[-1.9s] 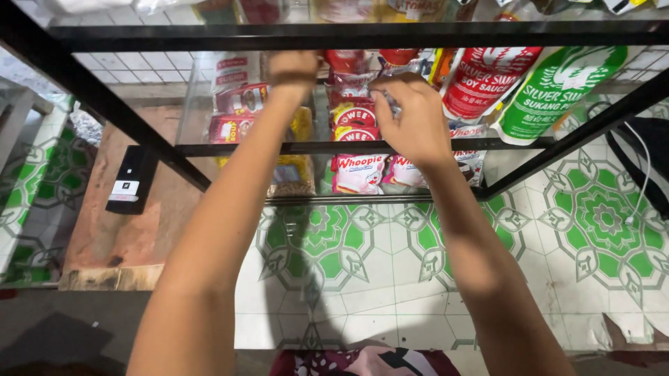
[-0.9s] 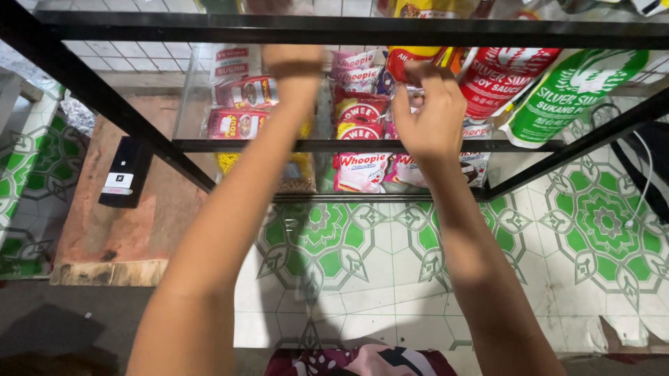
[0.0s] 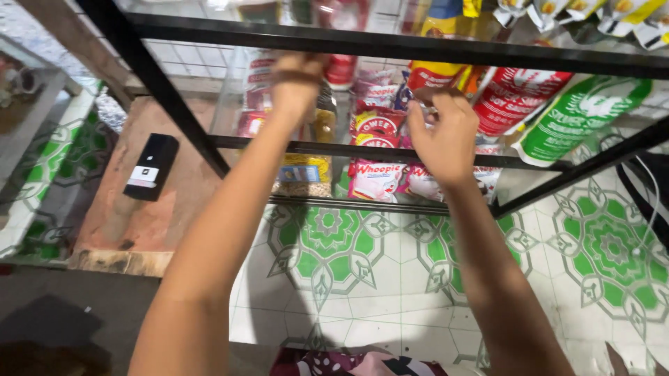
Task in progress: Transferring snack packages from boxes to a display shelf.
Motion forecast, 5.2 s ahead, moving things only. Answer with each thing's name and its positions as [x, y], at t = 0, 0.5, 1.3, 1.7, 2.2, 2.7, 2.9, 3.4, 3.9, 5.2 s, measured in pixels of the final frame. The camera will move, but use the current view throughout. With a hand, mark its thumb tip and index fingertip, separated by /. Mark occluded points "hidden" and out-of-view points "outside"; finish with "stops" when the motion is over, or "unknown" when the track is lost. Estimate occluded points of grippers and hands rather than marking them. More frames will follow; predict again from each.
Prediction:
yellow and red sauce pouch: [441, 44] [440, 19] [440, 19] [440, 19] [440, 19] [440, 19] [440, 19] hidden hidden hidden
small red soy sauce pouch: [340, 37] [424, 96] [460, 73] [465, 44] stops
dark green Silver Swan cane vinegar pouch: [298, 10] [298, 10] [298, 10] [298, 10] [316, 6] [341, 44] [364, 79] [451, 95] stops
left hand: [321, 54]/[317, 55] [397, 111]/[399, 108] [393, 77]/[385, 82] [317, 7]/outside [301, 2]/[302, 7] [314, 65]/[315, 70] [338, 93]/[337, 98] [417, 118]/[421, 102] [408, 117]/[412, 94] [318, 11]/[295, 14]
right hand: [414, 106]/[421, 97] [412, 138]/[420, 130] [430, 125]/[437, 109] [400, 123]/[410, 111] [398, 120]/[404, 111] [400, 121]/[404, 114] [388, 129]/[397, 112] [445, 127]/[465, 115] [430, 134]/[454, 116] [367, 133]/[376, 117]

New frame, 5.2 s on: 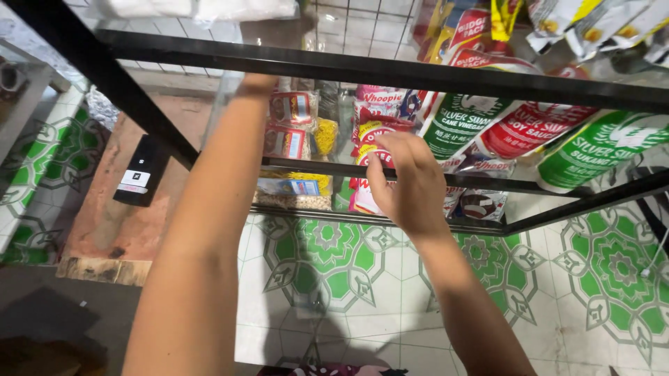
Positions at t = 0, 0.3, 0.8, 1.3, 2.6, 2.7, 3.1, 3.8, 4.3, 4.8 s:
green and yellow Datu Puti vinegar pouch: hidden [313, 43] [333, 63] [331, 43] [467, 123] [469, 124] [473, 125] [488, 125] [483, 126] [473, 145]
green and yellow Datu Puti vinegar pouch: hidden hidden [355, 40] [377, 147] [531, 123] [534, 124] [537, 125] [540, 131] stops
left hand: [321, 11]/[295, 14] [331, 69]/[308, 61] [362, 120]/[343, 92] [320, 96]/[320, 66] [443, 154]/[439, 123] [443, 160]/[436, 126] [439, 166]/[439, 130] [455, 169]/[450, 129] [445, 172]/[437, 129] [322, 298]/[315, 276]
right hand: [371, 155]/[381, 140] [366, 158]/[374, 144] [334, 133]/[344, 118] [372, 180]/[385, 163] [500, 165]/[543, 152] [500, 167]/[545, 155] [500, 171]/[543, 159] [498, 179]/[529, 170] [457, 183]/[479, 168] [361, 281]/[366, 273]

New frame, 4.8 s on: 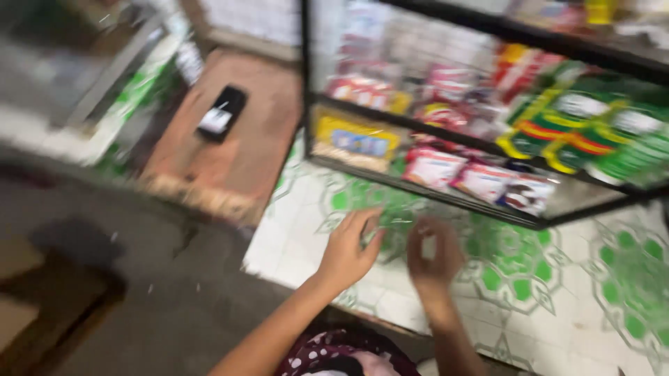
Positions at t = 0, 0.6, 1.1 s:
left hand: [380, 234]/[378, 214] [226, 372]/[216, 364] outside
right hand: [415, 227]/[423, 220] [220, 373]/[213, 369] outside

